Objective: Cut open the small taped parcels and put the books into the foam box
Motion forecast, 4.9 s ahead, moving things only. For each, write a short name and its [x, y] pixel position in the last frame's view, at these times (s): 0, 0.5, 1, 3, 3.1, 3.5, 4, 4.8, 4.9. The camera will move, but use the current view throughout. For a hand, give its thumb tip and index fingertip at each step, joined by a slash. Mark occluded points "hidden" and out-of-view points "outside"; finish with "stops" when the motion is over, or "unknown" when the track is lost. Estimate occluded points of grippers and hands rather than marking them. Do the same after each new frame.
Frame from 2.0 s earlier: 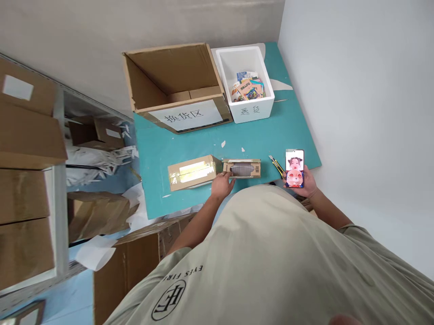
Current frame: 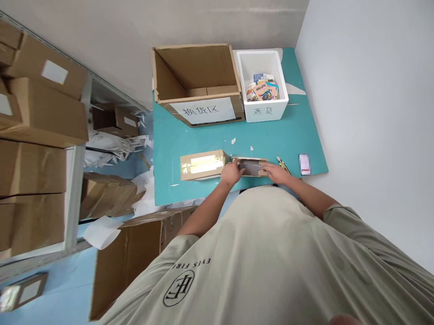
small cardboard parcel with white label: [250, 167] [250, 168] [251, 165] [244, 164] [244, 164] [251, 158] [256, 143] [259, 145] [259, 145]
yellow and black utility knife: [283, 165] [283, 165] hidden hidden [281, 163] [276, 157] [277, 139] [251, 143] [248, 142]
left hand: [242, 169]/[239, 163] [239, 172]/[235, 161] [246, 175]/[240, 160] [246, 182]/[225, 168] [245, 182]/[227, 169] [243, 164]/[232, 162] [250, 147]/[237, 137] [250, 157]/[243, 133] [250, 158]/[243, 134]

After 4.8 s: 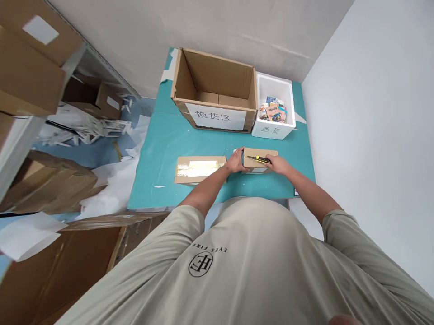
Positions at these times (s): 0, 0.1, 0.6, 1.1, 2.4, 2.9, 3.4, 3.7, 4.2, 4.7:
yellow and black utility knife: [261, 160] [259, 159] [256, 157] [264, 157] [283, 162] stops
left hand: [248, 170]/[246, 146] [248, 171]/[246, 147] [248, 171]/[246, 148] [248, 170]/[246, 149] [248, 169]/[254, 150] [255, 165]/[253, 151] [256, 159]/[255, 153] stops
right hand: [264, 164]/[264, 161] [263, 163]/[262, 160] [259, 160]/[259, 158] [268, 161]/[267, 159] [288, 166]/[288, 164] [291, 165]/[287, 165] [289, 167]/[282, 163] [287, 165]/[278, 161] stops

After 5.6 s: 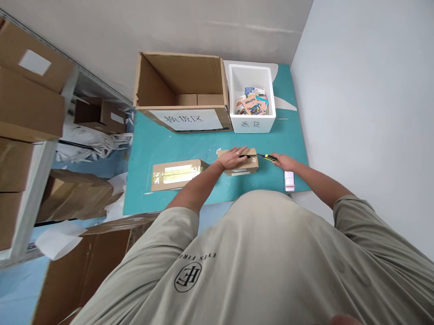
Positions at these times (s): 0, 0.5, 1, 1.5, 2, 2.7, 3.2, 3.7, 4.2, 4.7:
small cardboard parcel with white label: [240, 161] [240, 160] [239, 160] [239, 161] [238, 161] [239, 160] [237, 151] [242, 153] [236, 160] [237, 161]
yellow and black utility knife: [271, 158] [268, 156] [267, 156] [267, 159] [269, 163] [284, 164] [286, 167] [284, 168] [278, 167] [266, 160]
left hand: [242, 160]/[245, 159] [246, 169]/[246, 159] [245, 171]/[245, 160] [245, 171]/[245, 161] [244, 171]/[245, 159] [257, 165]/[252, 145] [247, 168]/[254, 159] [249, 159]/[236, 136] [243, 157]/[241, 147] [242, 155]/[244, 152]
right hand: [272, 162]/[269, 156] [268, 161]/[264, 155] [266, 160]/[262, 154] [265, 162]/[260, 157] [268, 167]/[263, 162] [280, 162]/[280, 159] [282, 164]/[283, 163] [280, 165]/[280, 163] [276, 171]/[276, 166] [269, 164]/[262, 157]

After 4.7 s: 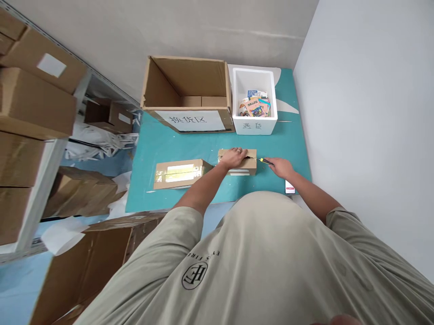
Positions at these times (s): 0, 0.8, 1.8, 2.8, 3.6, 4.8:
yellow and black utility knife: [267, 162] [269, 159] [272, 167] [271, 171] [273, 172] [270, 167]
left hand: [243, 156]/[245, 154] [247, 157]/[248, 155] [250, 175]/[249, 167] [247, 178]/[249, 170] [244, 163]/[245, 165] [247, 175]/[251, 166]
right hand: [269, 165]/[263, 159] [274, 164]/[266, 157] [269, 170]/[266, 165] [266, 173]/[264, 169] [270, 174]/[269, 170] [267, 170]/[265, 167]

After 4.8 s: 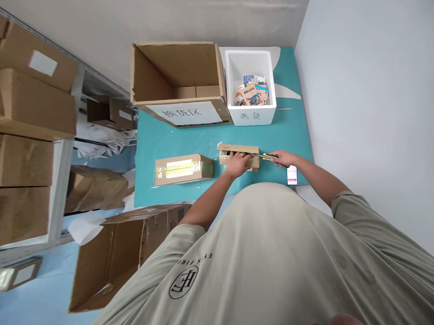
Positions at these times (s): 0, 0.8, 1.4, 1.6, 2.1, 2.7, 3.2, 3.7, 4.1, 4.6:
small cardboard parcel with white label: [239, 157] [237, 156] [236, 155] [235, 156] [235, 155] [234, 156] [235, 155] [234, 154] [233, 152] [229, 152]
yellow and black utility knife: [271, 158] [267, 160] [267, 161] [267, 162] [265, 160] [265, 163] [266, 165] [265, 165] stops
left hand: [248, 167]/[251, 158] [246, 169]/[249, 162] [244, 170]/[244, 165] [243, 170]/[244, 165] [241, 169]/[243, 164] [245, 164]/[241, 164] [245, 163]/[242, 164] [245, 163]/[242, 164] [244, 163]/[241, 165] [241, 163]/[238, 164]
right hand: [267, 162]/[265, 158] [266, 165]/[263, 162] [264, 166]/[262, 163] [266, 166]/[263, 163] [265, 164]/[261, 163] [261, 166]/[260, 163] stops

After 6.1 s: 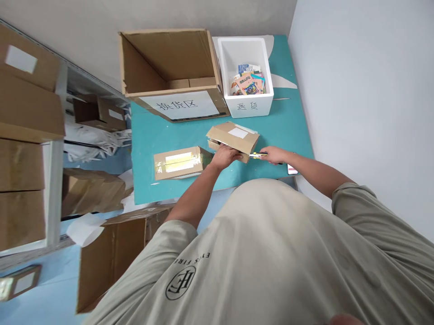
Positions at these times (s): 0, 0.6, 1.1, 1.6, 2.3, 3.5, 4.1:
small cardboard parcel with white label: [233, 143] [231, 143] [229, 147] [231, 149] [235, 146] [238, 119] [267, 123]
yellow and black utility knife: [260, 156] [262, 156] [274, 163] [272, 166] stops
left hand: [241, 156]/[239, 157] [237, 151]/[233, 153] [238, 155]/[235, 156] [218, 148]/[219, 153] [224, 147]/[220, 137] [198, 127]/[202, 137] [228, 137]/[226, 129]
right hand: [257, 158]/[259, 159] [261, 159]/[261, 159] [269, 160]/[271, 160] [273, 169]/[274, 165] [254, 154]/[241, 150] [261, 120]/[265, 101] [283, 117]/[286, 115]

